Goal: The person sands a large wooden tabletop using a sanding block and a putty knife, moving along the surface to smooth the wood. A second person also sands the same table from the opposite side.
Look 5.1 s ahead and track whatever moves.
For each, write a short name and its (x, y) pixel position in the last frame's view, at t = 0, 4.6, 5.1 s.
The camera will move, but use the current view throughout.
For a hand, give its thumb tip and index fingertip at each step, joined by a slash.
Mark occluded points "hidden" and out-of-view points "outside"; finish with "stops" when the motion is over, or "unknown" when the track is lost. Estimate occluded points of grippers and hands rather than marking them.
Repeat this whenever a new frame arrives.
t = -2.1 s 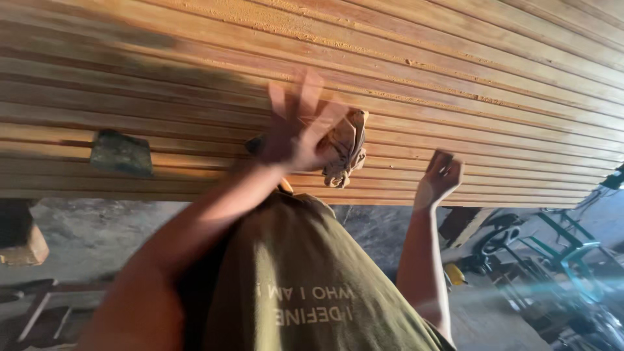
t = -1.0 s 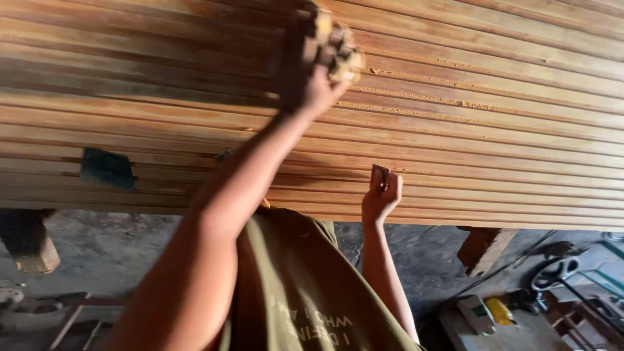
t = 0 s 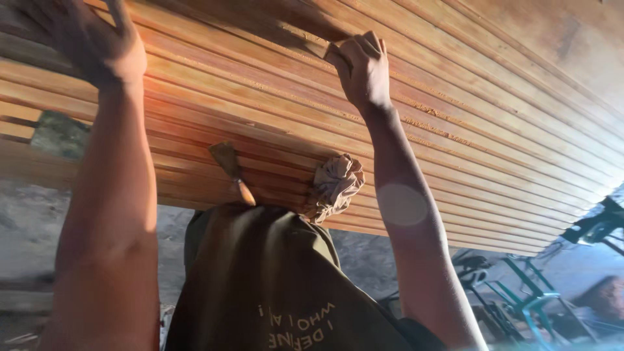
small brown folded sandpaper: (333, 54) (341, 65) (383, 122)
right hand: (334, 57)/(346, 59) (327, 57)/(343, 59) (385, 118)/(385, 113)

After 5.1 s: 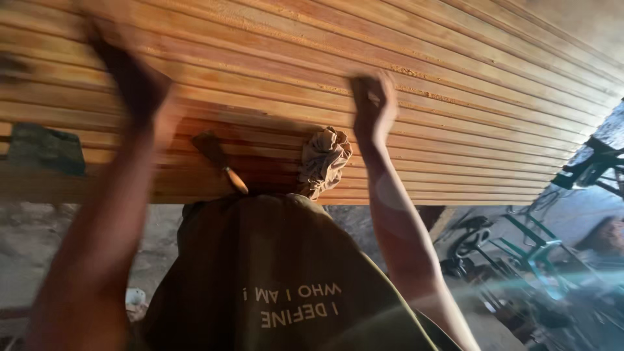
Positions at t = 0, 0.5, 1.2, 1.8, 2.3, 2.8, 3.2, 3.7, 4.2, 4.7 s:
crumpled tan rag: (326, 161) (282, 88) (427, 115) (364, 110) stops
small brown folded sandpaper: (361, 88) (374, 163) (371, 176) (308, 140) stops
wooden-handled putty knife: (220, 163) (220, 163) (220, 163) (220, 163) (215, 139) (224, 63) (227, 58) (226, 56) (229, 52) (232, 47)
left hand: (175, 62)/(151, 27) (259, 85)/(259, 77) (414, 114)/(428, 111) (193, 146)/(199, 118) (203, 146)/(206, 112) (214, 89)/(223, 55) (216, 88)/(227, 56) (218, 85)/(224, 51) (219, 83)/(225, 49) (220, 79)/(227, 46)
right hand: (363, 85)/(362, 80) (375, 158)/(369, 164) (369, 170)/(365, 174) (245, 172)/(258, 153) (212, 160)/(231, 128) (212, 96)/(227, 68) (215, 97)/(229, 66) (214, 96)/(227, 65) (216, 89)/(227, 61) (219, 85)/(229, 62)

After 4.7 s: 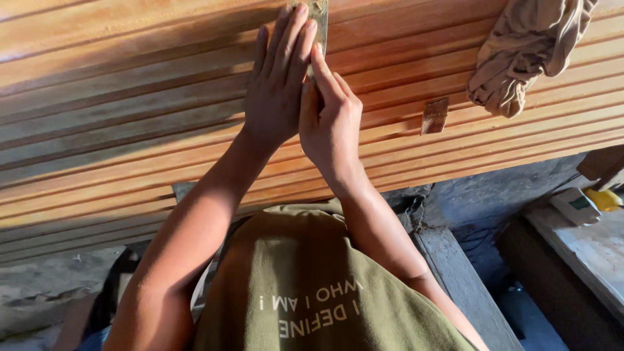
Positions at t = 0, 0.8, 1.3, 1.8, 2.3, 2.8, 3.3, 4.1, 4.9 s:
wooden-handled putty knife: (317, 35) (311, 32) (302, 32) (300, 43) (314, 34) (395, 114) (369, 106) hidden (356, 208)
left hand: (310, 73)/(308, 27) (307, 69)/(299, 24) (297, 70)/(291, 24) (297, 71)/(287, 28) (304, 69)/(299, 19) (353, 22)/outside (346, 92)/(348, 44) (334, 134)/(335, 118) (323, 158)/(325, 160)
right hand: (311, 86)/(316, 51) (308, 84)/(310, 48) (298, 82)/(299, 46) (298, 92)/(297, 53) (309, 85)/(313, 45) (373, 141)/(392, 113) (358, 106)/(371, 85) (325, 162)/(324, 141) (361, 195)/(358, 179)

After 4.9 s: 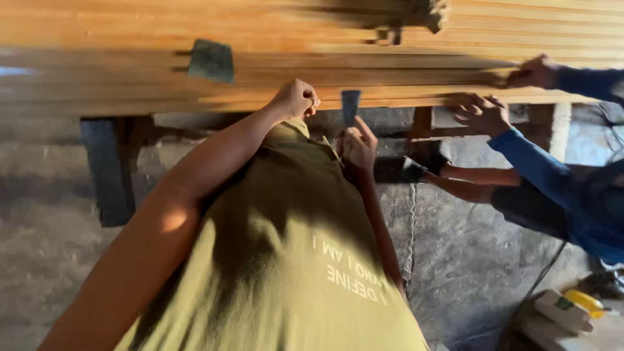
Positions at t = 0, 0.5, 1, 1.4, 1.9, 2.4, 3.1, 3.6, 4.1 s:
small brown folded sandpaper: (388, 35) (388, 35) (388, 35) (388, 35) (388, 35) (330, 77) (323, 73) hidden hidden
wooden-handled putty knife: (349, 112) (333, 94) (327, 126) (337, 121) (404, 54) (374, 69) (332, 90) (334, 88) (351, 102)
dark square metal scraper: (212, 60) (223, 61) (236, 80) (314, 48) (292, 74) (347, 55) (324, 50) stops
left hand: (319, 97)/(320, 102) (227, 83)/(213, 44) (240, 89)/(240, 74) (302, 56)/(302, 63) (278, 78)/(281, 69) (297, 84)/(305, 58) (298, 116)/(308, 89) (299, 111)/(317, 84) (324, 96)/(352, 74)
right hand: (351, 129)/(347, 115) (330, 114)/(330, 99) (325, 136)/(330, 125) (334, 144)/(344, 127) (390, 67)/(394, 71) (339, 82)/(338, 79) (330, 114)/(336, 94) (334, 115)/(336, 99) (341, 121)/(354, 107)

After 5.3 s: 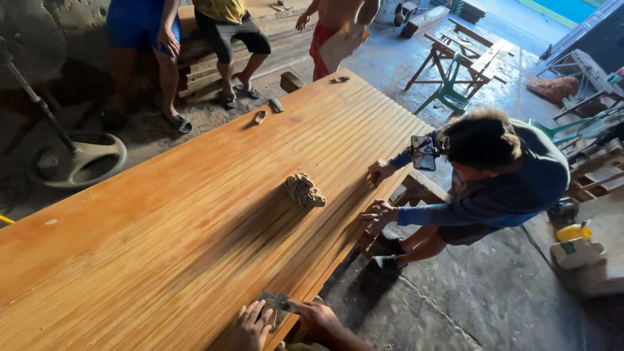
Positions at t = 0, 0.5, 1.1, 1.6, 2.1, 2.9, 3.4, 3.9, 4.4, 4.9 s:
wooden-handled putty knife: (285, 303) (281, 311) (279, 317) (278, 320) (276, 319) (275, 319) (277, 320) (277, 319) (276, 311) (276, 312)
left hand: (275, 323)/(275, 301) (268, 324)/(268, 307) (268, 331)/(266, 316) stops
right hand: (301, 321)/(290, 300) (293, 321)/(288, 308) (290, 327)/(284, 312) (288, 327)/(280, 312) stops

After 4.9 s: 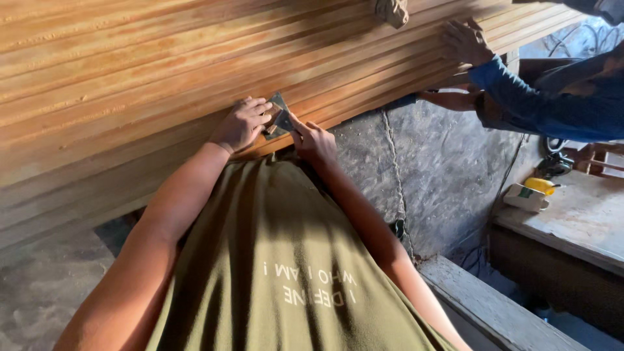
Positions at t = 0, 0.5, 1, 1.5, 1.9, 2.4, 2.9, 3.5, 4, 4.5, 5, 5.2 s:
wooden-handled putty knife: (285, 121) (284, 124) (283, 126) (285, 129) (286, 126) (283, 124) (282, 126) (286, 125) (280, 125) (284, 124) (312, 140) (307, 143)
right hand: (290, 137)/(288, 118) (290, 138)/(288, 119) (292, 136)/(289, 117) (291, 141)/(289, 123) (294, 136)/(292, 116) (291, 137)/(287, 117) (291, 137)/(289, 118) (294, 138)/(290, 120) (287, 136)/(285, 117) (291, 138)/(287, 120) (316, 131)/(302, 139) (314, 137)/(299, 148)

